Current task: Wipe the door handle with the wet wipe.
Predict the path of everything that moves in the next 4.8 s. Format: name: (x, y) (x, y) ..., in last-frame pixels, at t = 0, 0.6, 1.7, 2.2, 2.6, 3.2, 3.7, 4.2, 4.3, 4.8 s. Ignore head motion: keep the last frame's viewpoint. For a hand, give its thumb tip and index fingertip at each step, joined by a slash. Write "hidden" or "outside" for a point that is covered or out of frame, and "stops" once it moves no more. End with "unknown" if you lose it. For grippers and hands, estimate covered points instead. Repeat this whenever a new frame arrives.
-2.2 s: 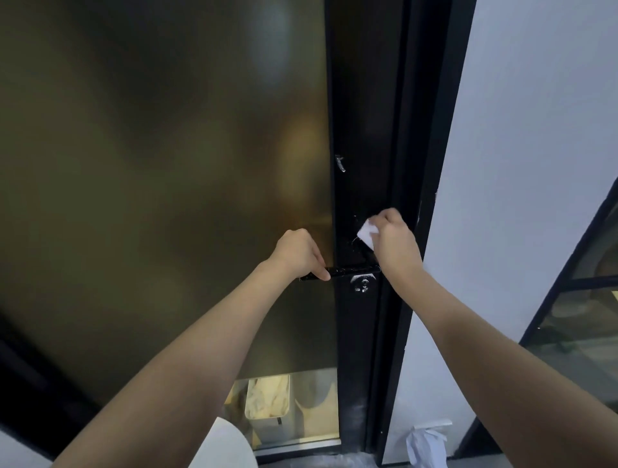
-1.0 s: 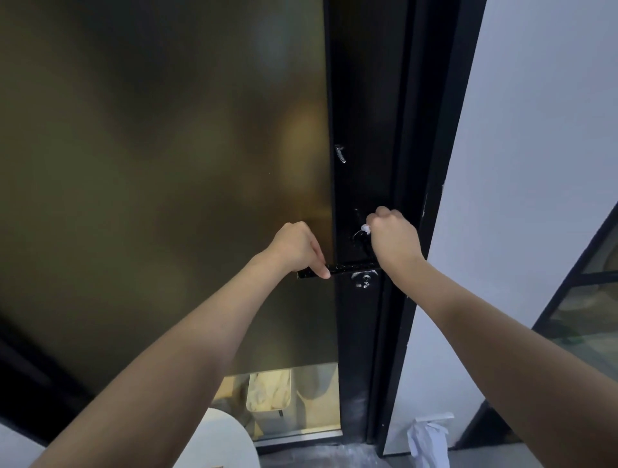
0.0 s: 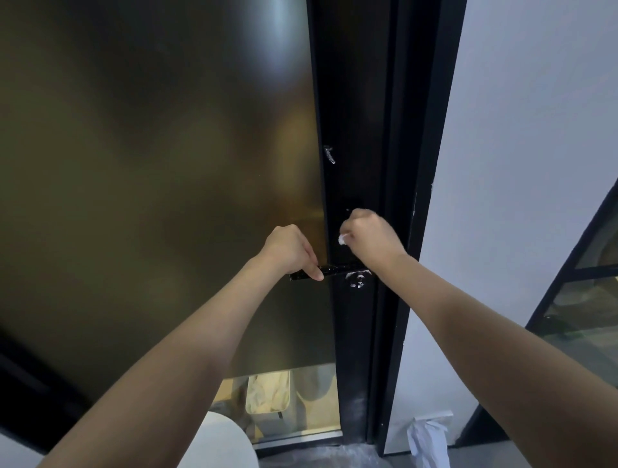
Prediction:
white wet wipe: (343, 239) (371, 229) (361, 230) (361, 226) (348, 229) (359, 235) (330, 159) (340, 171) (347, 218) (357, 225)
right hand: (348, 231)/(344, 232) (346, 240)/(335, 235) (369, 237)/(362, 233) (364, 221)/(364, 228) (346, 224)/(349, 224) (345, 212)/(349, 215) (319, 130)/(326, 136) (327, 148)/(333, 149) (333, 199)/(339, 200) (359, 226)/(360, 224)

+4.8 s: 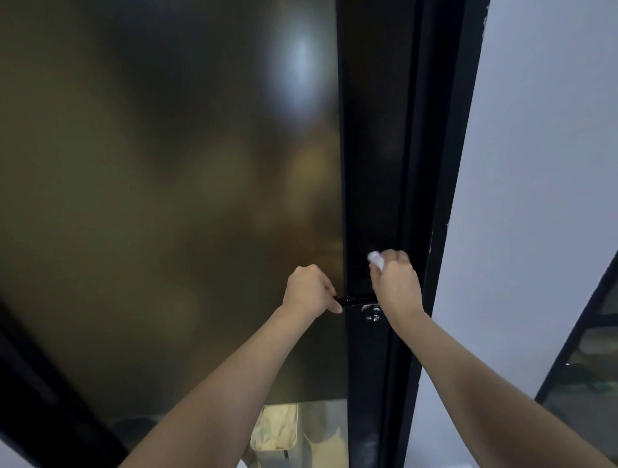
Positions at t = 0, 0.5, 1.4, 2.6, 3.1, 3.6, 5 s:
white wet wipe: (376, 260) (374, 264) (388, 274) (373, 270) (377, 272) (368, 311) (393, 268)
left hand: (342, 308)/(335, 292) (343, 310)/(336, 293) (345, 308)/(336, 292) (345, 308)/(336, 292) (346, 309)/(335, 293) (344, 308)/(335, 292) (331, 284)/(332, 286)
right hand: (378, 260)/(378, 259) (398, 271)/(377, 258) (394, 269)/(391, 266) (388, 270)/(374, 266) (393, 272)/(379, 262) (387, 308)/(381, 301) (402, 261)/(395, 257)

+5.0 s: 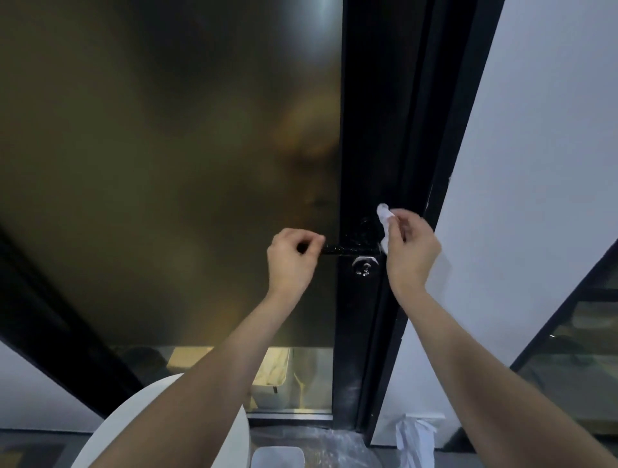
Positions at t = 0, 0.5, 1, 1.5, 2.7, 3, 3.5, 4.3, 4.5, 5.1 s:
white wet wipe: (385, 222) (376, 223) (353, 310) (344, 288) (351, 270) (353, 265) (350, 277) (346, 295) (345, 299) (352, 282)
left hand: (319, 233)/(320, 236) (325, 242)/(324, 239) (360, 293)/(357, 304) (339, 280)/(338, 273) (363, 266)/(375, 260) (342, 267)/(352, 262) (363, 286)/(378, 270) (351, 266)/(360, 257) (340, 288)/(347, 298) (342, 287)/(358, 283)
right hand: (395, 215)/(388, 210) (386, 238)/(379, 232) (352, 295)/(343, 296) (375, 285)/(372, 280) (366, 248)/(362, 239) stops

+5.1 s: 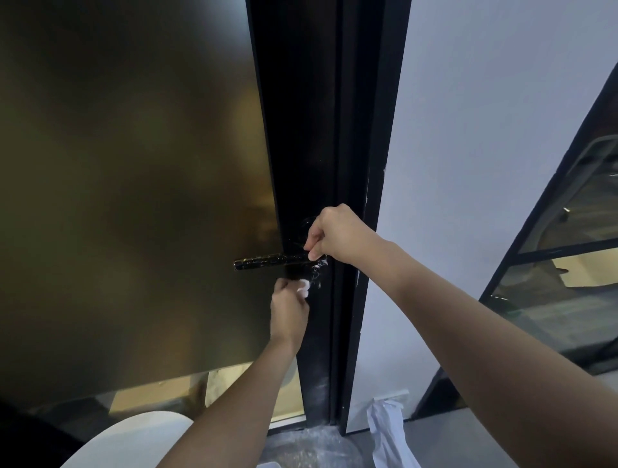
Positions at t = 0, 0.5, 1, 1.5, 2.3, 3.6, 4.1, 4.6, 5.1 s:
white wet wipe: (303, 288) (318, 272) (321, 268) (317, 295) hidden (323, 290) (316, 291) (307, 284) (322, 263)
left hand: (294, 294)/(310, 287) (304, 284)/(319, 279) (313, 272)/(317, 262) (308, 294)/(315, 289) (311, 295)/(318, 288) (314, 281)/(316, 283) (298, 288)/(299, 284) (291, 280)/(293, 276) (322, 284)/(325, 283)

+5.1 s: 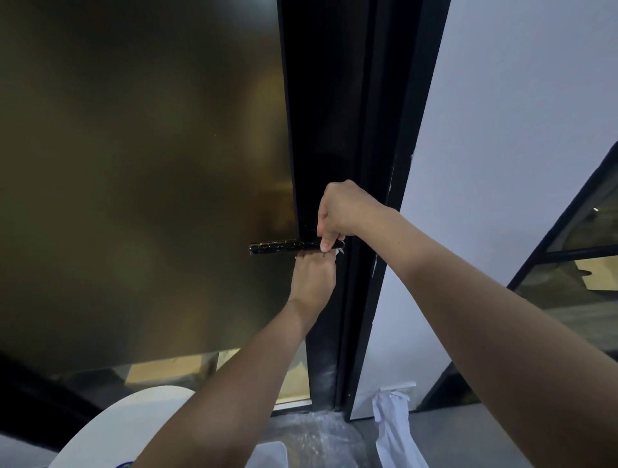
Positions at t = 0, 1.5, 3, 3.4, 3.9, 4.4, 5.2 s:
white wet wipe: (337, 252) hidden hidden (348, 263) (339, 257) hidden hidden
left hand: (336, 273)/(340, 272) (328, 266)/(349, 254) (326, 271)/(345, 260) (329, 277)/(345, 270) (321, 256)/(331, 259) (333, 293)/(341, 284) (318, 275)/(341, 261)

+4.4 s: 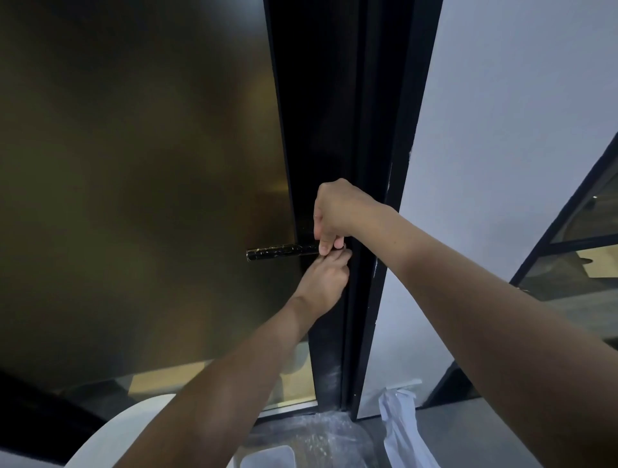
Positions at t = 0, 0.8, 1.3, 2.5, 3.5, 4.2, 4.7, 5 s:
white wet wipe: hidden hidden hidden hidden (333, 271) (325, 314) (340, 317) (346, 320)
left hand: (335, 294)/(342, 285) (319, 277)/(342, 261) (332, 260)/(339, 250) (327, 286)/(344, 266) (336, 274)/(335, 271) (329, 303)/(327, 302) (320, 300)/(316, 305) (309, 299)/(310, 295)
right hand: (318, 252)/(317, 235) (315, 255)/(316, 230) (315, 252)/(316, 231) (316, 250)/(314, 230) (315, 249)/(312, 236) (329, 311)/(319, 296) (342, 312)/(328, 304) (348, 314)/(350, 313)

